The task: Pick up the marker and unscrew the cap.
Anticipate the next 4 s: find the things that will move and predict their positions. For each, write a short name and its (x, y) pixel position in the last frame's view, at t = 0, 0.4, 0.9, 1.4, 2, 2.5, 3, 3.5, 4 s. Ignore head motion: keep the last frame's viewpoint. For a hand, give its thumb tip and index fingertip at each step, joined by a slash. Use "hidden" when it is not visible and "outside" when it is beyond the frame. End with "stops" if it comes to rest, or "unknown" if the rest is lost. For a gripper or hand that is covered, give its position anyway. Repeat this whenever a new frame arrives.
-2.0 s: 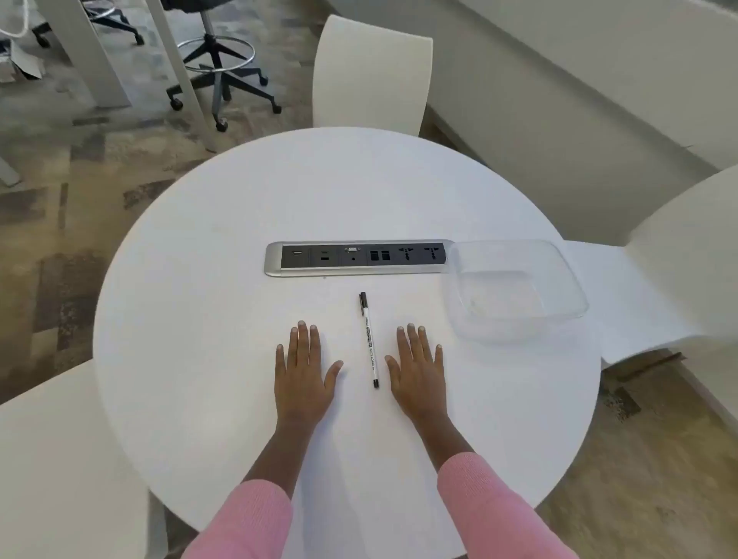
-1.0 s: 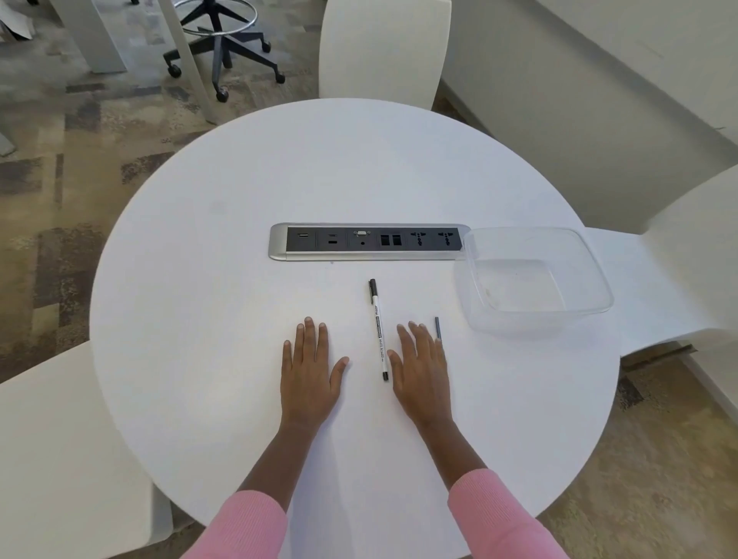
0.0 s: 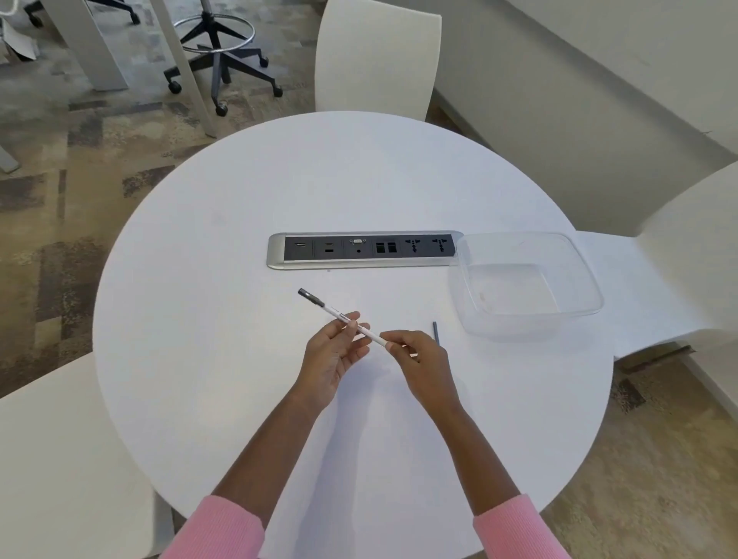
white marker with black cap: (349, 322) (345, 321) (348, 318) (352, 308) (346, 305) (349, 299) (355, 301) stops
left hand: (354, 322)/(361, 317) (353, 317)/(357, 317) (357, 310)/(360, 313) (366, 302)/(367, 310) (360, 298)/(364, 305) (364, 294)/(367, 298) (368, 294)/(371, 301) (370, 296)/(375, 299) (369, 289)/(373, 293)
right hand: (392, 343)/(381, 334) (403, 334)/(397, 325) (412, 328)/(407, 334) (409, 329)/(411, 352) (417, 324)/(410, 338) (412, 327)/(411, 325) (416, 319)/(422, 349) (421, 326)/(421, 332) (419, 312)/(416, 335)

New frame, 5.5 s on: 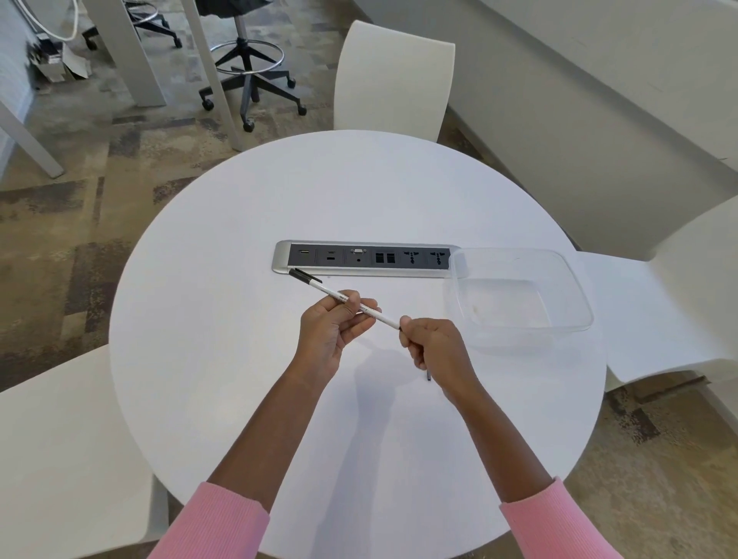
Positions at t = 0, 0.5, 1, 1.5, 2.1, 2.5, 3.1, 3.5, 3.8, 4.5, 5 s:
white marker with black cap: (346, 300) (350, 301) (351, 303) (352, 306) (349, 315) stops
short black marker end cap: hidden (409, 328) (407, 332) (406, 336) hidden hidden hidden (400, 345) stops
left hand: (359, 294)/(362, 297) (361, 295)/(364, 296) (365, 299)/(368, 303) (363, 304)/(367, 304) (361, 314)/(366, 315) stops
right hand: (401, 317)/(405, 349) (398, 327)/(405, 326) (399, 329)/(402, 353) (392, 334)/(403, 334) (390, 333)/(400, 363) (392, 330)/(394, 359) (391, 334)/(397, 364) (401, 329)/(394, 364) (389, 338)/(400, 347) (401, 334)/(398, 361) (391, 338)/(401, 349)

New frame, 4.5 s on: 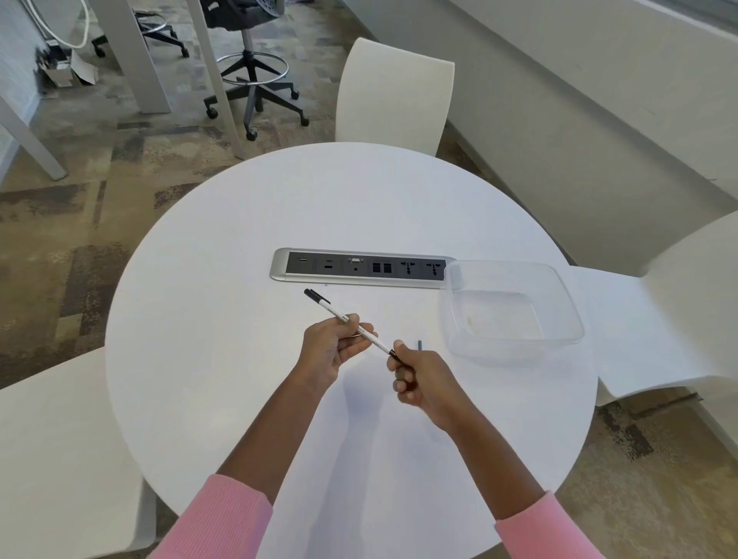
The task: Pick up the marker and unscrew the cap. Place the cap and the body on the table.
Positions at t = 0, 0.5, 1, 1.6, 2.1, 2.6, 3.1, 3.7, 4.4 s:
white marker with black cap: (349, 323) (346, 321) (301, 306) (315, 322) (328, 316) (380, 330) (380, 340) (389, 348) (393, 347)
short black marker end cap: (395, 356) (393, 352) (420, 340) (404, 362) (402, 364) hidden hidden hidden hidden
left hand: (359, 318)/(364, 323) (355, 317)/(359, 321) (310, 303)/(314, 308) (326, 320)/(330, 323) (341, 317)/(345, 318) (374, 345)/(372, 354) (325, 353)/(307, 323) (327, 361)/(315, 358) (324, 373)/(314, 354)
right hand: (395, 343)/(391, 369) (385, 346)/(394, 358) (428, 337)/(427, 364) (408, 367)/(409, 364) (406, 364)/(407, 358) (374, 329)/(372, 336) (379, 340)/(378, 345) (390, 347)/(391, 356) (391, 352)/(393, 360)

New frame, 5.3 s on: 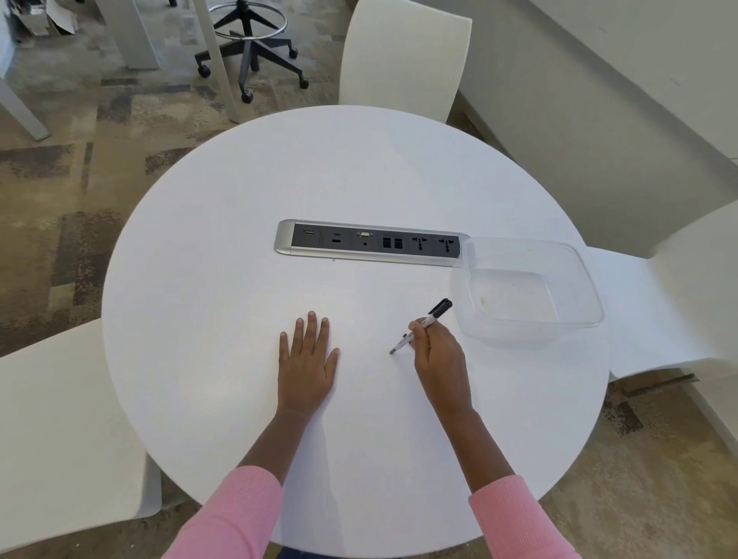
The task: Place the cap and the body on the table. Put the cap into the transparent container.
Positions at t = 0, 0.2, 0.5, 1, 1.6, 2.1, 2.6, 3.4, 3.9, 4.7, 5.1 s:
white marker with black cap: (423, 324) (433, 310) (438, 295) (422, 295) (371, 345) (359, 334) stops
dark ink refill: (394, 350) (394, 340) (395, 335) (399, 326) (403, 315) (403, 315) (403, 315) (402, 314) (484, 279) (498, 298) (496, 303)
left hand: (336, 350)/(322, 333) (334, 352)/(322, 335) (333, 352)/(322, 334) (332, 357)/(322, 335) (332, 343)/(320, 329) (329, 339)/(320, 327) (328, 348)/(320, 328) (328, 347)/(319, 328) (335, 323)/(320, 323) (342, 332)/(320, 320) (342, 328)/(319, 317)
right hand: (417, 324)/(412, 330) (429, 307)/(420, 312) (435, 292)/(423, 298) (419, 284)/(414, 308) (366, 329)/(377, 330) (363, 319)/(374, 316) (421, 324)/(415, 318) (419, 325)/(408, 314) (498, 283)/(490, 279) (513, 292)/(507, 289) (510, 296)/(506, 291)

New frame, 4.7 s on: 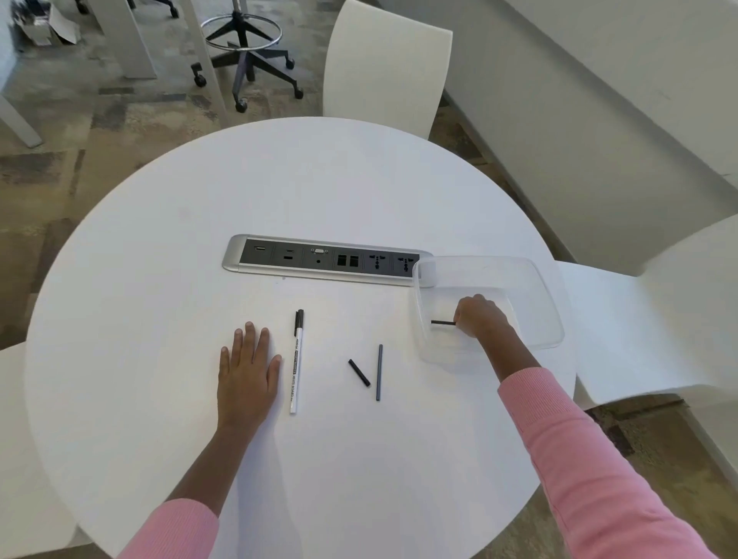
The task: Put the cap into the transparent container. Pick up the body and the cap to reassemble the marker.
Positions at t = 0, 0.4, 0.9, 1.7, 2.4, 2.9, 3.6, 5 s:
white marker with black cap: (296, 361) (296, 361) (296, 361) (288, 362) (293, 344) (276, 343) (282, 339) (288, 328)
blue-gray ink refill: (379, 372) (379, 372) (379, 372) (379, 372) (379, 372) (379, 371) (388, 333) hidden
left hand: (277, 358)/(262, 343) (277, 353)/(261, 339) (280, 348)/(268, 343) (257, 369)/(253, 338) (303, 347)/(313, 346) (284, 340)/(287, 339) (291, 337)/(294, 337) (296, 324)/(297, 323)
right hand: (470, 316)/(466, 312) (467, 320)/(465, 314) (402, 308)/(398, 299) (298, 390)/(299, 375) (327, 373)/(320, 367) (377, 391)/(383, 378) (372, 341)/(367, 333) (351, 327)/(366, 287)

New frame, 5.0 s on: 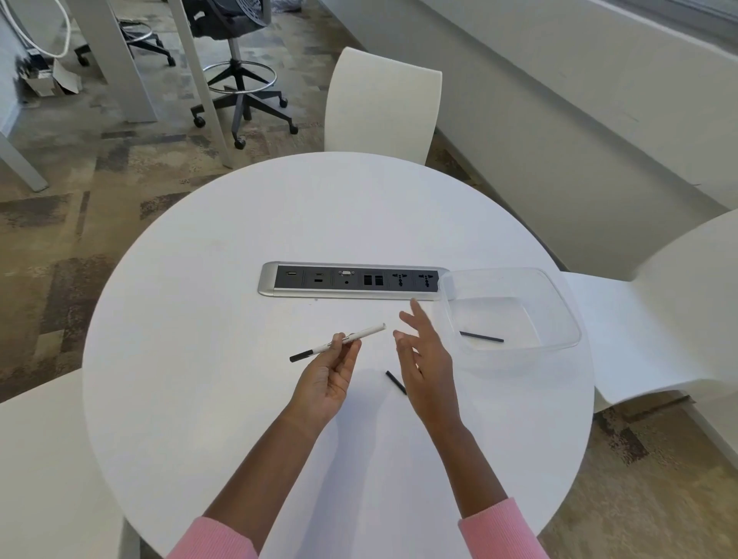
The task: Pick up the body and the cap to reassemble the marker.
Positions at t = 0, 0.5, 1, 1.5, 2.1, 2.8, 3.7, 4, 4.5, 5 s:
white marker with black cap: (338, 342) (330, 349) (319, 351) (328, 338) (324, 336) (335, 333) (324, 325) (325, 323) (320, 318) (321, 309)
short black marker end cap: (397, 383) (397, 383) (398, 382) (393, 329) (394, 333) hidden (390, 336) (389, 338) (393, 332) (391, 322)
left hand: (344, 338)/(347, 337) (338, 342)/(341, 342) (328, 345)/(330, 344) (336, 334)/(338, 333) (332, 332)/(335, 330) (342, 328)/(345, 328) (348, 323)/(355, 323) (353, 320)/(358, 322) (349, 315)/(354, 318) (350, 306)/(355, 308)
right hand: (400, 335)/(411, 299) (410, 360)/(401, 341) (410, 389)/(411, 388) (405, 339)/(399, 331) (410, 339)/(402, 330) (403, 335)/(393, 337) (394, 335)/(389, 336) (396, 333)/(387, 347) (396, 334)/(394, 337) (397, 324)/(392, 328)

